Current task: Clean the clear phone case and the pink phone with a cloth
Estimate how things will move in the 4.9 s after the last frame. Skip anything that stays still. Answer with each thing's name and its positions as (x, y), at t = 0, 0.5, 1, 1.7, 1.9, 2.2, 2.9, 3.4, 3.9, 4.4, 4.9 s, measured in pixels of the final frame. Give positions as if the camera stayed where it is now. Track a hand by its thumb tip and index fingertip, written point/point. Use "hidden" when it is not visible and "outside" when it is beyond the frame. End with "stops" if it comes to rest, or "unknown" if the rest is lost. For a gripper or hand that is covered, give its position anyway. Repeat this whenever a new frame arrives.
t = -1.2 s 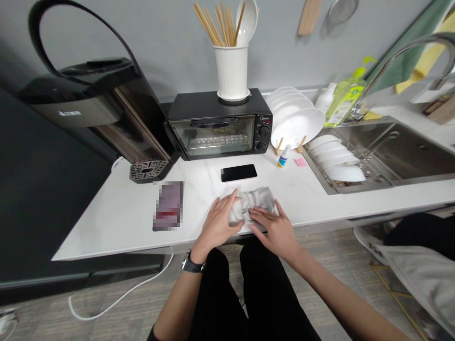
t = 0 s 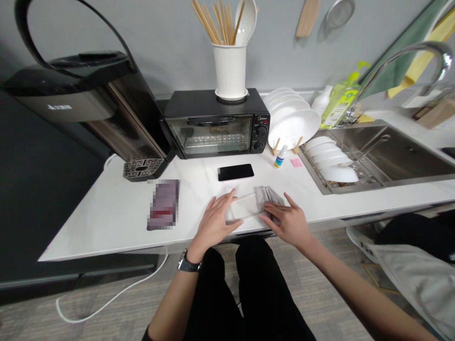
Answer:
light grey cleaning cloth: (269, 199) (252, 203) (266, 199) (268, 203) (252, 209) (245, 205) (244, 207) (239, 211) (251, 208) (267, 202) (243, 204)
clear phone case: (247, 206) (243, 205) (245, 208) (245, 209) (238, 210) (235, 212) hidden hidden (237, 212) (244, 211) (243, 210)
left hand: (241, 221)/(236, 189) (235, 220)/(234, 189) (241, 221)/(235, 188) (241, 222)/(235, 189) (239, 223)/(236, 190) (237, 223)/(236, 191) (235, 224)/(236, 193) (230, 224)/(236, 193) (239, 224)/(237, 192) (241, 225)/(237, 192) (236, 223)/(236, 192)
right hand: (263, 215)/(262, 210) (236, 227)/(231, 221) (261, 219)/(256, 205) (270, 225)/(258, 207) (258, 240)/(243, 219) (253, 230)/(236, 211) (253, 234)/(236, 213) (246, 240)/(228, 217) (265, 242)/(246, 218) (272, 230)/(256, 209) (249, 229)/(233, 213)

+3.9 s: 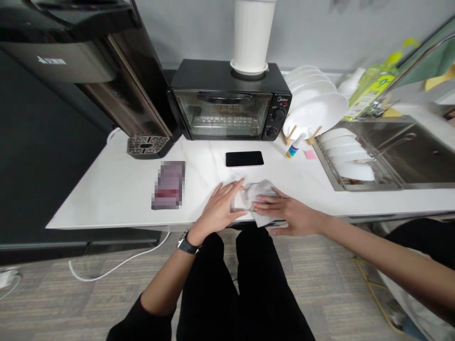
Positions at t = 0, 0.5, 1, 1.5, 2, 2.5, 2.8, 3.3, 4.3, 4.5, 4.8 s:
light grey cleaning cloth: (259, 197) (275, 193) (250, 192) (247, 196) (264, 193) (275, 187) (286, 180) (296, 171) (238, 195) (259, 183) (251, 184)
clear phone case: (243, 200) (251, 199) (249, 199) (248, 198) (247, 198) (254, 195) (259, 195) (254, 186) (253, 184) (247, 191) (244, 188)
left hand: (244, 212)/(245, 179) (246, 213)/(245, 180) (241, 210)/(244, 179) (245, 210)/(245, 177) (248, 212)/(244, 176) (246, 209)/(244, 176) (249, 206)/(242, 186) (242, 194)/(249, 186) (234, 203)/(238, 207) (238, 198)/(244, 197) (236, 200)/(241, 201)
right hand: (269, 233)/(253, 207) (277, 221)/(264, 198) (254, 218)/(239, 200) (251, 226)/(237, 205) (268, 227)/(253, 206) (279, 206)/(267, 194) (301, 178)/(291, 182) (295, 186)/(283, 178) (234, 226)/(230, 195) (255, 202)/(253, 177) (241, 213)/(243, 183)

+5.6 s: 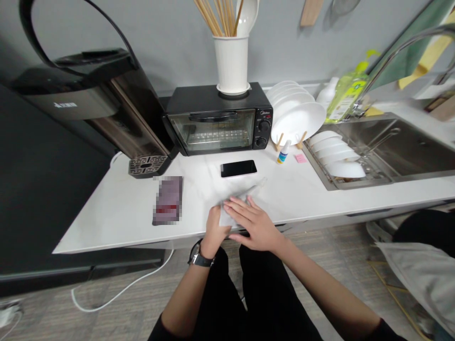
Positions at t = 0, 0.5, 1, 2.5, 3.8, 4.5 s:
light grey cleaning cloth: (232, 209) (257, 189) (253, 188) (256, 184) (250, 191) (242, 193)
clear phone case: (247, 193) (245, 199) (242, 200) (244, 198) (244, 203) (243, 198)
left hand: (231, 215)/(234, 219) (235, 206)/(242, 201) (235, 206)/(241, 205) (236, 206)/(243, 201) (235, 210)/(244, 205) (234, 209)/(240, 207)
right hand: (230, 236)/(225, 206) (243, 207)/(247, 179) (247, 205)/(248, 179) (241, 206)/(247, 179) (230, 216)/(246, 185) (229, 225)/(240, 193)

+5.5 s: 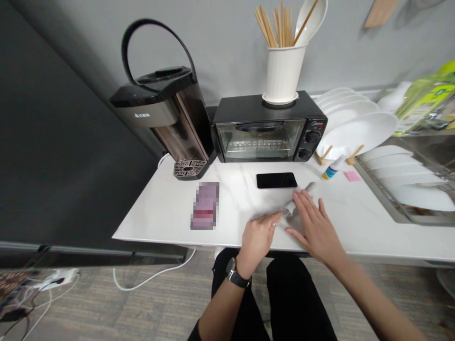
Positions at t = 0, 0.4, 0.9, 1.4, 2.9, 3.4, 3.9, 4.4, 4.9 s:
light grey cleaning cloth: (296, 204) (277, 219) (279, 212) (301, 201) (273, 218) (265, 221) (278, 208) (291, 206) (301, 206)
clear phone case: (284, 216) (287, 208) (287, 206) (281, 218) (287, 206) (286, 205) (291, 204) (277, 215) (283, 213)
left hand: (274, 223)/(283, 218) (267, 228)/(273, 229) (268, 226)/(275, 227) (268, 222)/(279, 220) (265, 223)/(270, 228) (266, 223)/(270, 227) (267, 222)/(273, 220) (268, 220)/(277, 219) (271, 220)/(281, 214)
right hand: (284, 229)/(293, 196) (262, 257)/(266, 222) (256, 252)/(269, 214) (271, 230)/(285, 200) (264, 260)/(264, 216) (253, 260)/(260, 216) (256, 246)/(272, 207) (267, 228)/(284, 197) (277, 219)/(293, 193)

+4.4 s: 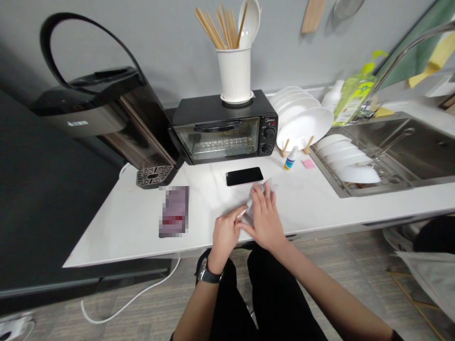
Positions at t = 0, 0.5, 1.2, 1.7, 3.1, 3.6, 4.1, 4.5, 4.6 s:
light grey cleaning cloth: (256, 199) (264, 198) (240, 208) (250, 200) (260, 194) (264, 199) (259, 195) (255, 206) (255, 207)
clear phone case: (246, 209) (251, 206) (256, 195) (246, 206) (249, 208) (252, 207) (246, 208) (240, 187) (240, 188)
left hand: (238, 216)/(246, 213) (240, 215)/(250, 207) (238, 217)/(243, 219) (238, 215)/(245, 214) (239, 216)/(249, 210) (241, 216)/(251, 208) (240, 214)/(247, 212) (244, 201)/(241, 196) (244, 201)/(243, 195)
right hand: (236, 223)/(249, 191) (243, 213)/(257, 186) (226, 244)/(233, 206) (232, 230)/(242, 197) (245, 218)/(250, 193) (251, 215)/(260, 189) (252, 213)/(249, 190) (261, 200)/(256, 196) (262, 200)/(256, 195)

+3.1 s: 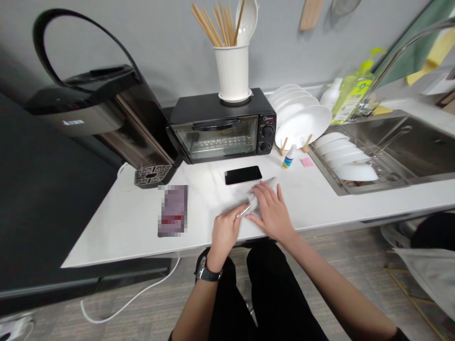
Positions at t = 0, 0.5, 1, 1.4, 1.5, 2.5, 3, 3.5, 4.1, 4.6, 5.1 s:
light grey cleaning cloth: (259, 193) (262, 198) (258, 194) (254, 205) (253, 206) (262, 162) (259, 165) (258, 169) (254, 169) (248, 168) (249, 169)
clear phone case: (247, 207) (250, 206) (245, 207) (239, 186) (239, 187) (245, 195) (243, 193) (239, 187) (240, 192) stops
left hand: (238, 215)/(248, 209) (239, 215)/(250, 207) (239, 213)/(246, 211) (243, 200)/(240, 195) (243, 200)/(241, 195) (249, 183)/(254, 184) (246, 182)/(251, 181) (240, 181)/(245, 178) (244, 179)/(249, 175) (243, 179)/(248, 173) (244, 179)/(248, 176)
right hand: (244, 217)/(249, 192) (250, 214)/(259, 188) (251, 212)/(248, 189) (260, 199)/(254, 195) (261, 199)/(255, 194) (257, 151)/(248, 159) (259, 160)/(261, 170) (259, 163)/(263, 170) (249, 164)/(259, 171) (249, 165)/(256, 171) (248, 166)/(254, 172)

